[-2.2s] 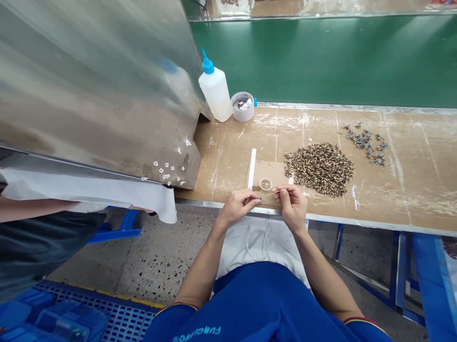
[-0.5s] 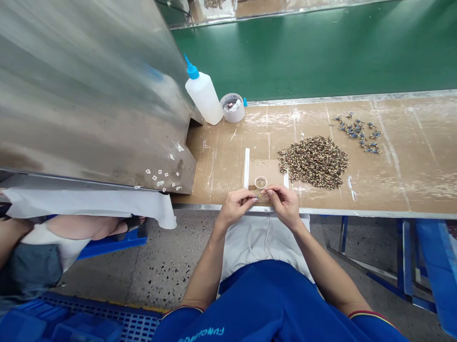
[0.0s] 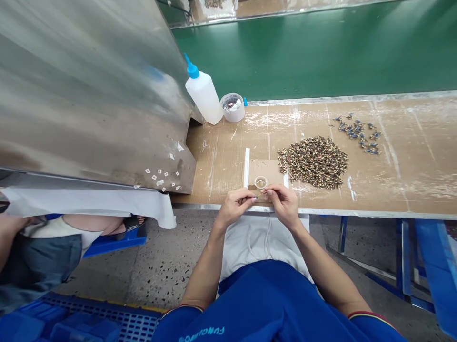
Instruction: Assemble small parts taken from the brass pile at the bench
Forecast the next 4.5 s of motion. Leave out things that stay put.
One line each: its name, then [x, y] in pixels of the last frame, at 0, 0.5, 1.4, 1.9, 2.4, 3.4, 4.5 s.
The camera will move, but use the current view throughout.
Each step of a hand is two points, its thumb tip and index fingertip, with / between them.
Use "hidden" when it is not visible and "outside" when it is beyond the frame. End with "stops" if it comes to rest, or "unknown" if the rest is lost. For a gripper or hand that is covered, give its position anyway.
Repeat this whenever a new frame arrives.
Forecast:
thin wooden applicator stick: [263, 195] [263, 196] [272, 193] [270, 193] [261, 179] [261, 179] [262, 195]
left hand: [258, 197]/[256, 202] [259, 199]/[257, 204] [246, 201]/[247, 202] [250, 203]/[252, 204] [250, 200]/[252, 202] [247, 196]/[249, 199] [257, 198]/[256, 203]
right hand: [268, 189]/[262, 192] [269, 191]/[263, 194] [280, 187]/[276, 188] [279, 187]/[276, 188] [264, 180]/[258, 182] [268, 180]/[264, 185] [268, 190]/[264, 192]

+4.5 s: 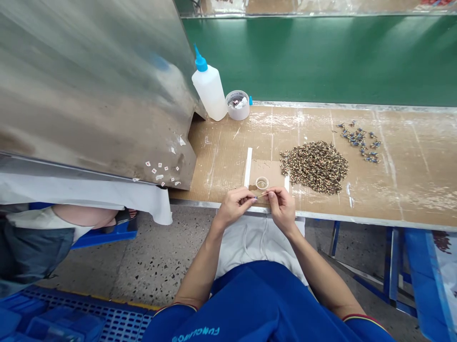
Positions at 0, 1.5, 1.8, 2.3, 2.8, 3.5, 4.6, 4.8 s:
thin wooden applicator stick: [263, 196] [261, 196] [261, 195] [265, 182] hidden hidden hidden hidden
small blue insert piece: [256, 199] [254, 199] [253, 197] [247, 196] [251, 194] [252, 195] [266, 174] [269, 165]
small brass part: hidden hidden hidden hidden hidden [292, 184] [273, 171] [275, 162]
left hand: [257, 199]/[256, 203] [256, 199]/[255, 202] [254, 197]/[254, 201] [248, 197]/[249, 198] [250, 195]/[250, 198] [252, 196]/[251, 199] [264, 177]/[267, 183] [268, 166]/[269, 173]
right hand: [269, 192]/[264, 193] [269, 191]/[264, 195] [270, 191]/[265, 193] [270, 186]/[262, 182] [295, 189]/[292, 180] [295, 185]/[293, 186] [277, 166]/[272, 169] [280, 158]/[274, 164]

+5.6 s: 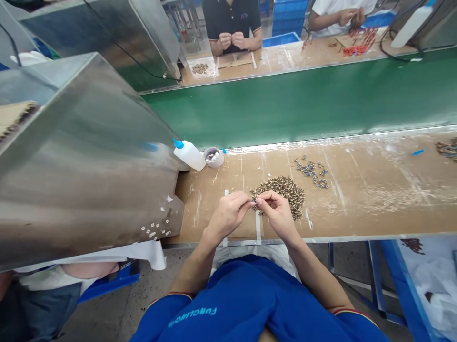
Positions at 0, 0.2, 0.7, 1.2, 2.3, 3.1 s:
small blue insert piece: [253, 202] [264, 208] [260, 235] [251, 233] [253, 233] [248, 239]
small brass part: [256, 202] [266, 208] [262, 236] [253, 234] [254, 234] [249, 239]
left hand: [254, 200]/[251, 209] [262, 205]/[259, 212] [258, 232]/[254, 240] [249, 231]/[247, 238] [250, 232]/[249, 242] [245, 240]/[242, 251]
right hand: [256, 199]/[256, 202] [265, 207]/[264, 207] [261, 238]/[263, 240] [251, 234]/[255, 236] [252, 236]/[258, 241] [246, 240]/[252, 242]

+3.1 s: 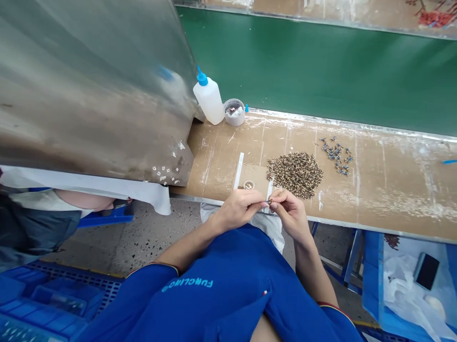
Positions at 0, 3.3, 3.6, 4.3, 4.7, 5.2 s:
small blue insert piece: hidden hidden hidden [202, 213] [242, 203] [241, 201]
right hand: [270, 202]/[271, 206] [333, 189]/[336, 187] [332, 190]/[335, 187] [330, 188]/[333, 186] [330, 195]/[332, 197] [253, 193]/[255, 186]

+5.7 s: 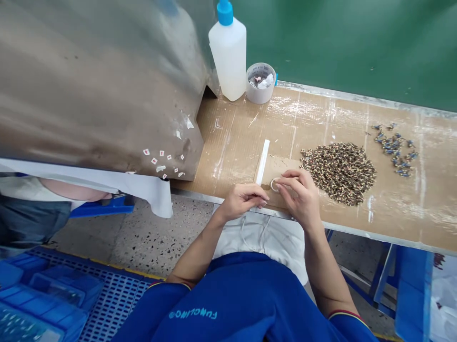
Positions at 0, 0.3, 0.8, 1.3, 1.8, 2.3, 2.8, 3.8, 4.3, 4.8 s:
thin wooden applicator stick: [277, 181] [281, 183] [279, 185] [280, 184] [285, 196] [281, 197] stops
right hand: [279, 183]/[275, 184] [281, 182]/[277, 187] [281, 182]/[274, 188] [285, 182]/[280, 186] [298, 195]/[292, 195] [289, 194]/[284, 194] [287, 195]/[282, 195] stops

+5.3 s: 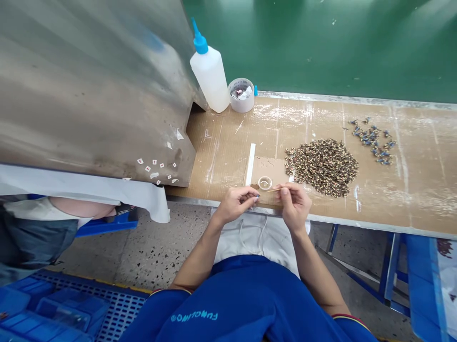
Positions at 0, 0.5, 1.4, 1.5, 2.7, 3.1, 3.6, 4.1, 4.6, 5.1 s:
thin wooden applicator stick: [276, 190] [267, 180] [268, 180] [267, 180] [269, 191] [267, 193] [266, 193] stops
right hand: [284, 187]/[279, 187] [271, 179]/[266, 182] [271, 179]/[265, 182] [269, 181]/[263, 184] [280, 186]/[276, 188] [276, 189]/[271, 190] [274, 189]/[269, 190] [273, 191]/[268, 192] stops

